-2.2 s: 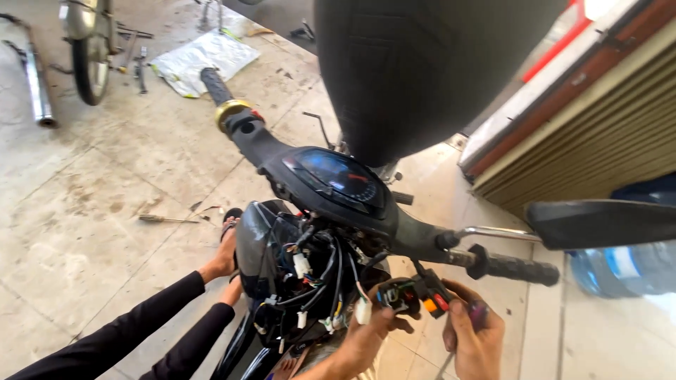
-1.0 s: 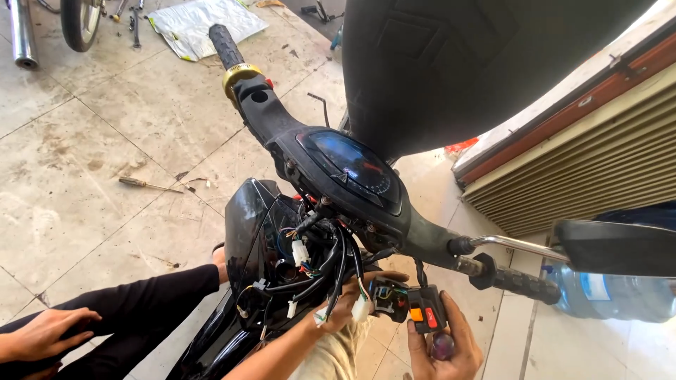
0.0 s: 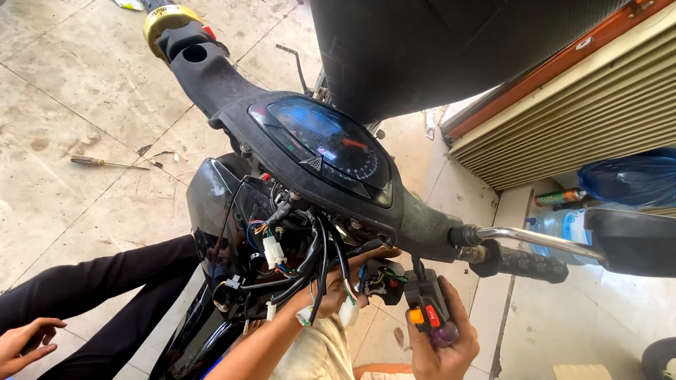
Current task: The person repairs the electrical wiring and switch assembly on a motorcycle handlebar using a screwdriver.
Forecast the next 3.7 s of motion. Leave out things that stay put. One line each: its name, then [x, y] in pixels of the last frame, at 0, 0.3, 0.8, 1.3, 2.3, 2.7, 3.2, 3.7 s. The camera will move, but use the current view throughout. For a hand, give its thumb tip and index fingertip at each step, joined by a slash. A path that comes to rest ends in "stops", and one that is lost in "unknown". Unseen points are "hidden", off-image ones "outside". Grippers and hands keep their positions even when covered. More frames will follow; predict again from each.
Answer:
left hand: [370, 305]/[392, 252] [372, 305]/[385, 253] [372, 305]/[388, 253] [362, 289]/[398, 263] [362, 291]/[397, 268] [359, 290]/[397, 270] [359, 300]/[394, 273] [370, 316]/[392, 269]

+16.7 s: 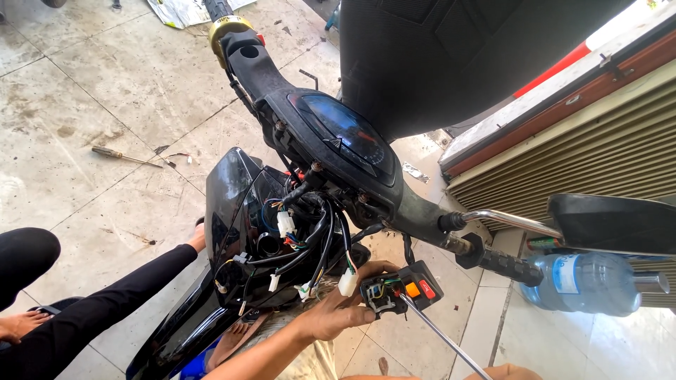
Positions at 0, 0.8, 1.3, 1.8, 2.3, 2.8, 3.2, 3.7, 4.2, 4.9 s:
black handlebar switch assembly with red and orange buttons: [401, 289] [395, 264] [393, 258] stops
purple-handled screwdriver: hidden hidden outside [358, 361] outside outside outside outside outside [345, 379]
black-sleeved bundle of colored wires: hidden hidden hidden hidden [325, 366] [361, 364] [358, 368] [356, 367] [352, 361] [310, 357]
left hand: [367, 318]/[395, 271] [378, 307]/[378, 263] [284, 371]/[294, 356] [301, 323]/[285, 320] [327, 342]/[322, 353] [358, 356]/[350, 344] outside/[361, 368] [360, 379]/[357, 363] outside/[354, 365] [316, 372]/[318, 362]

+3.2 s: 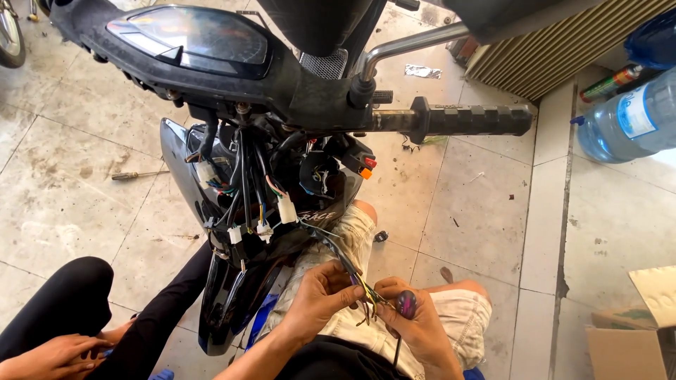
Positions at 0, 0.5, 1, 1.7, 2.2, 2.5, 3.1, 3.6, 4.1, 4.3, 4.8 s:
purple-handled screwdriver: [406, 307] [391, 340] [380, 334] [332, 292] [323, 293] [339, 286] [327, 276] [312, 270] [309, 268] stops
black-sleeved bundle of colored wires: [356, 280] [350, 279] [345, 275] [289, 283] [279, 283] [289, 281] [288, 264] [280, 258] stops
left hand: [361, 294]/[360, 278] [355, 288]/[353, 275] [350, 294]/[351, 278] [292, 294]/[295, 285] [272, 285]/[264, 274] [285, 283]/[238, 230] [258, 234]/[251, 218] [260, 238]/[256, 217] [262, 240]/[256, 219] [262, 239]/[255, 218] [268, 239]/[256, 221]
right hand: [375, 311]/[370, 303] [375, 328]/[366, 307] [361, 324]/[353, 311] [303, 291]/[304, 283] [291, 290]/[292, 281] [301, 280]/[303, 267] [289, 264]/[293, 256] [282, 253]/[286, 246] stops

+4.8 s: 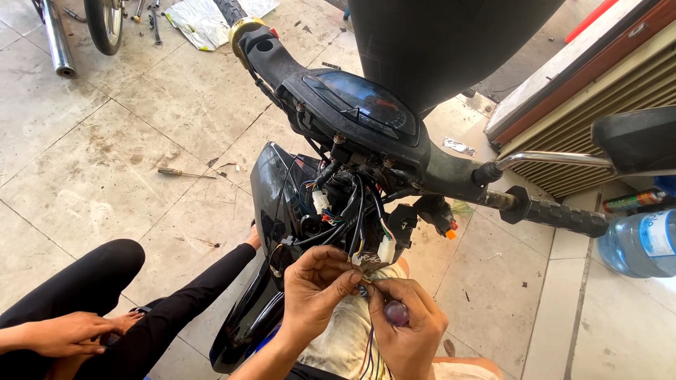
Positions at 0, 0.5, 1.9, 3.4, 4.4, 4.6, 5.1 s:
black handlebar switch assembly with red and orange buttons: [423, 216] [423, 216] [423, 216] [444, 248] [450, 261] stops
purple-handled screwdriver: [396, 312] [412, 316] outside [437, 287] [460, 302] [464, 306] [463, 308]
black-sleeved bundle of colored wires: [367, 294] [370, 301] [366, 346] [366, 322] [395, 299] [401, 308] [395, 308]
left hand: [357, 278]/[347, 258] [352, 277]/[338, 256] [372, 331]/[371, 323] [374, 312]/[372, 307] [403, 269]/[406, 260] [411, 265]/[410, 250] [418, 271]/[425, 259]
right hand: [370, 293]/[378, 286] [381, 297]/[386, 295] [374, 373]/[375, 366] [398, 282]/[432, 249] [416, 286]/[460, 275] [420, 289]/[464, 279] [424, 291]/[473, 277]

